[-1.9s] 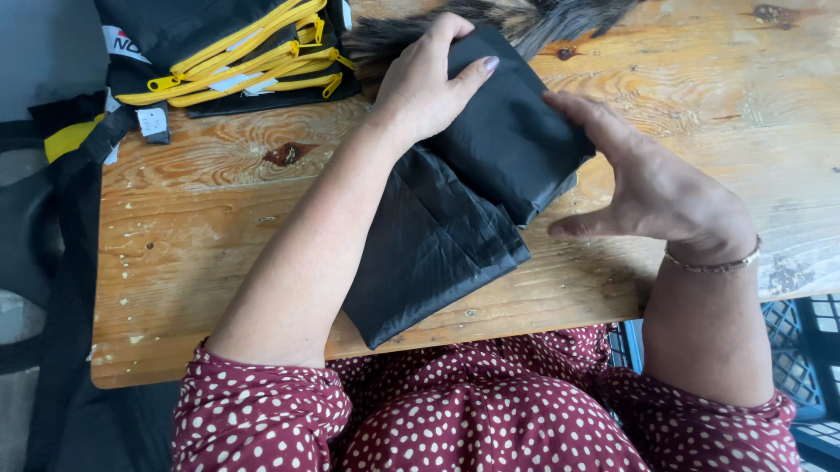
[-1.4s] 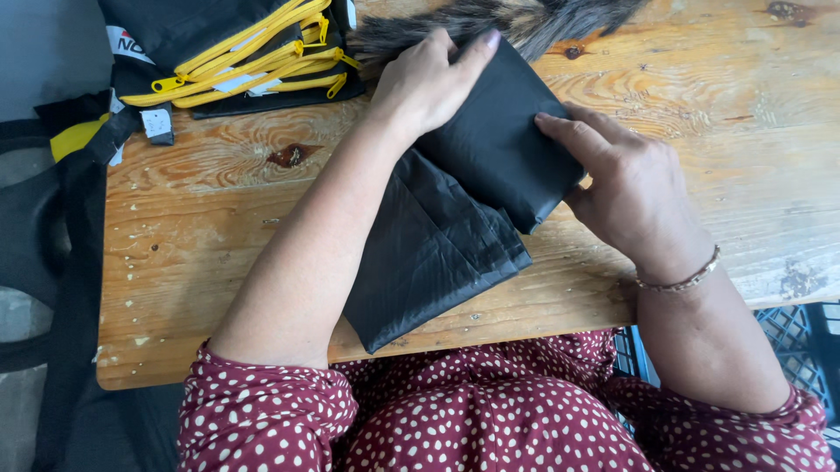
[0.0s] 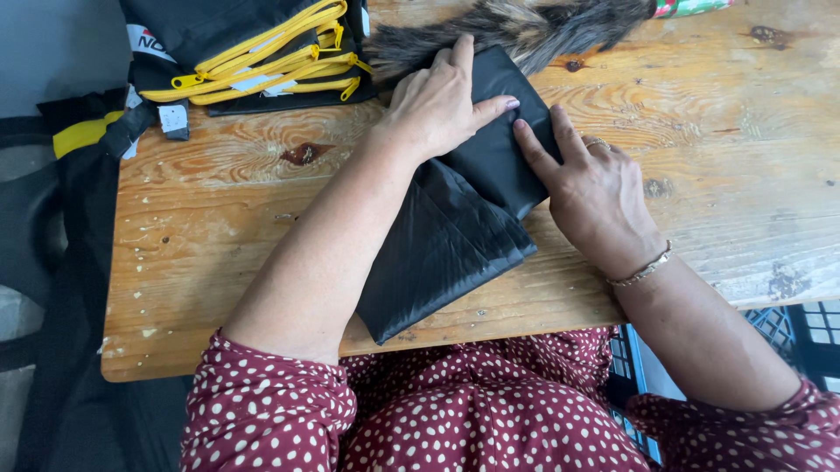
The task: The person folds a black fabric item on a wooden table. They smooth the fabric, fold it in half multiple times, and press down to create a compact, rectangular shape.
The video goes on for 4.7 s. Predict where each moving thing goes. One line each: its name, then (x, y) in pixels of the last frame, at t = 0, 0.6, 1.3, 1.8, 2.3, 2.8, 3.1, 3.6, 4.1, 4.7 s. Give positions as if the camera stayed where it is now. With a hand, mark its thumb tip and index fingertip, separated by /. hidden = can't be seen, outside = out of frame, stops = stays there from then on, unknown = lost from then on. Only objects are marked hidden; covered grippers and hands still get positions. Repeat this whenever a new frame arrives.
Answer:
black folded fabric: (466, 197) (466, 203) (480, 200) (464, 186) (468, 184) (473, 181) (478, 178) (483, 179) (509, 164) (516, 158)
left hand: (516, 102)/(467, 39) (516, 101)/(476, 36) (520, 221)/(492, 167) (504, 218)/(488, 166) (517, 227)/(469, 158) (517, 238)/(473, 185) (517, 230)/(471, 176) (530, 237)/(471, 184) (529, 249)/(494, 188) (511, 228)/(471, 165)
right hand: (572, 177)/(514, 129) (520, 188)/(510, 128) (525, 208)/(511, 141) (531, 208)/(561, 102) (525, 214)/(554, 102) (545, 226)/(564, 98) (555, 161)/(576, 96) (556, 189)/(587, 111) (569, 173)/(615, 75) (570, 164)/(641, 61)

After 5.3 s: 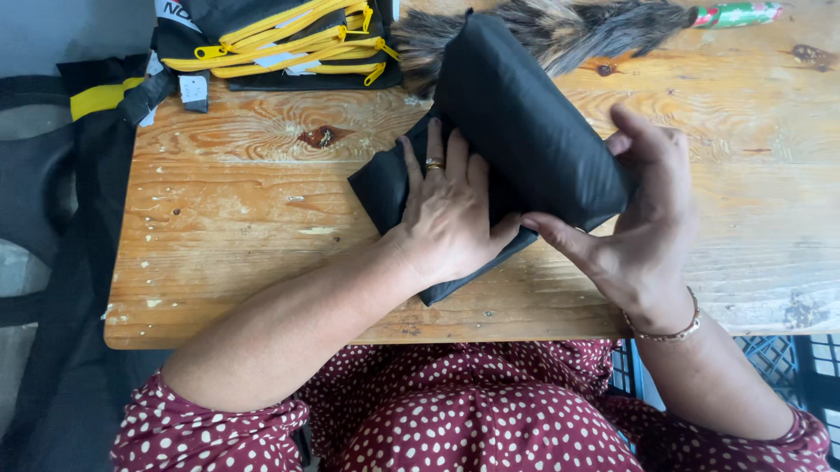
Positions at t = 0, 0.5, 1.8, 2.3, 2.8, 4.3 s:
black folded fabric: (512, 157) (495, 166) (463, 168) (478, 171) (498, 166) (534, 134)
left hand: (526, 215)/(470, 157) (463, 174)/(448, 100) (411, 143)/(414, 141) (406, 137)/(395, 139) (435, 129)/(428, 133) (516, 172)/(470, 151)
right hand: (524, 224)/(591, 130) (536, 217)/(578, 148) (510, 229)/(505, 189) (446, 279)/(500, 202) (463, 269)/(502, 204) (553, 177)/(601, 121)

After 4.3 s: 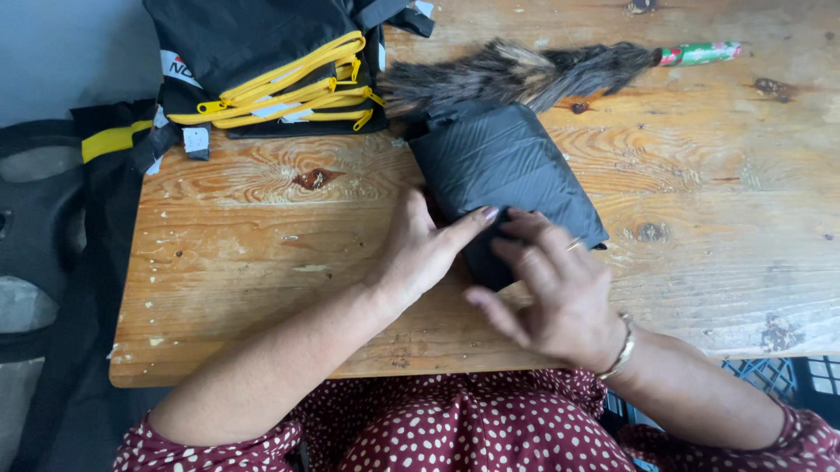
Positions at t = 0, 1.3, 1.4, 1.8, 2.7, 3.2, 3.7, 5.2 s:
black folded fabric: (508, 186) (525, 146) (527, 145) (536, 153) (544, 157) (535, 143) (533, 143) (530, 127)
left hand: (493, 220)/(452, 198) (498, 214)/(469, 108) (503, 217)/(472, 115) (515, 206)/(498, 124) (508, 204)/(500, 133) (499, 192)/(470, 119) (497, 196)/(474, 129) (494, 167)/(512, 131)
right hand: (525, 226)/(566, 176) (514, 236)/(538, 165) (509, 228)/(526, 169) (513, 237)/(551, 169) (517, 251)/(550, 136) (516, 184)/(502, 137) (513, 184)/(495, 157) (544, 186)/(561, 130)

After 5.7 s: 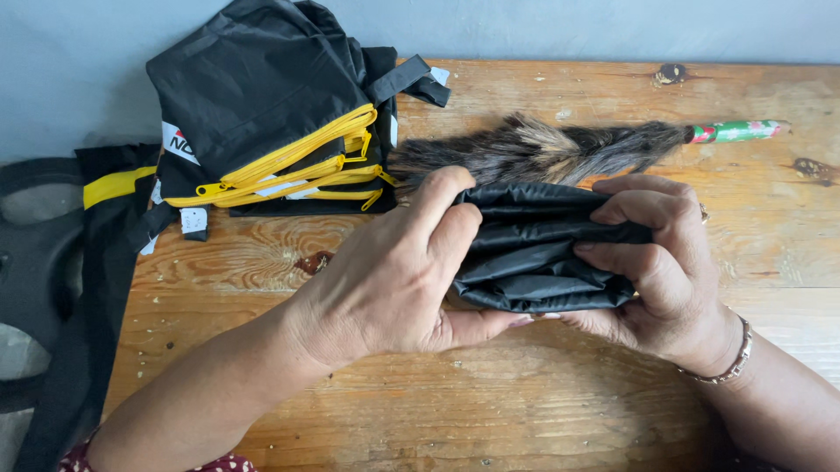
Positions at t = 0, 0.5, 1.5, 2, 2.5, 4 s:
black folded fabric: (545, 246) (543, 254) (551, 246) (555, 233) (562, 239) (559, 276)
left hand: (525, 321)/(470, 234) (514, 302)/(465, 245) (540, 286)/(546, 275) (529, 277)/(507, 249) (534, 287)/(512, 262) (418, 247)/(419, 182)
right hand: (565, 314)/(590, 252) (562, 309)/(585, 255) (551, 307)/(597, 241) (555, 300)/(621, 225) (555, 303)/(628, 210) (578, 347)/(567, 271)

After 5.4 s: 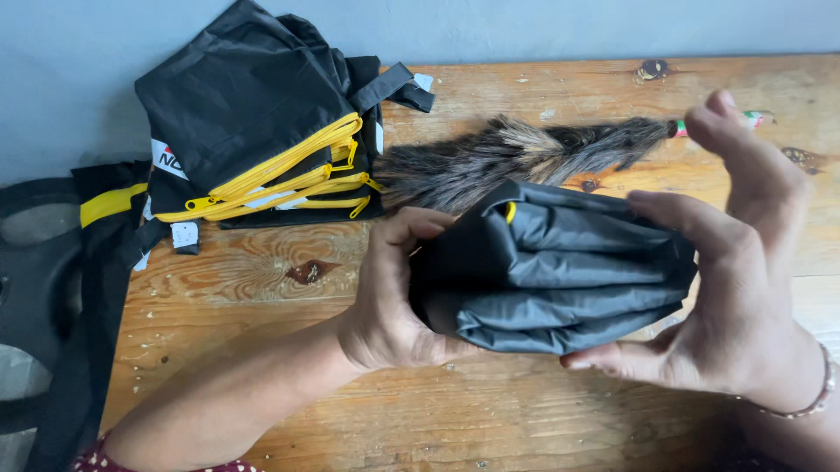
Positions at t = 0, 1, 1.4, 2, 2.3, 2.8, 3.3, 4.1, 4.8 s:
black folded fabric: (558, 269) (551, 290) (552, 287) (531, 260) (528, 258) (540, 266) (551, 292) (551, 285) (545, 277)
left hand: (485, 340)/(442, 235) (524, 380)/(468, 282) (504, 347)/(453, 291) (488, 307)/(441, 270) (484, 302)/(436, 266) (497, 319)/(465, 288) (514, 338)/(505, 269) (503, 319)/(461, 301) (477, 296)/(460, 293)
right hand: (579, 350)/(617, 214) (577, 331)/(605, 271) (594, 343)/(601, 265) (593, 309)/(610, 246) (596, 312)/(626, 260) (611, 282)/(600, 241) (607, 291)/(593, 258) (595, 338)/(595, 280) (574, 323)/(602, 269)

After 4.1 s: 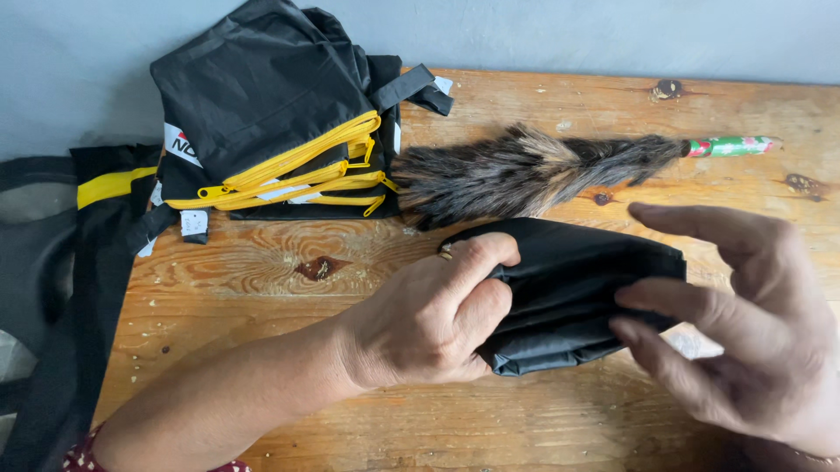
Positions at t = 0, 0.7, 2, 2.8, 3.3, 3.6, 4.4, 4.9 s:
black folded fabric: (571, 294) (562, 285) (550, 264) (571, 302) (528, 320) (511, 306) (570, 281) (598, 289)
left hand: (522, 326)/(477, 306) (494, 302)/(477, 297) (531, 302)/(519, 254) (552, 326)/(531, 286) (485, 217)/(459, 187) (501, 265)/(448, 209) (554, 297)/(491, 292) (549, 290)/(563, 222)
right hand: (612, 349)/(615, 291) (587, 332)/(617, 279) (565, 302)/(599, 234) (645, 352)/(635, 288) (551, 266)/(580, 240) (541, 234)/(560, 236) (630, 222)/(636, 233) (672, 331)/(770, 230)

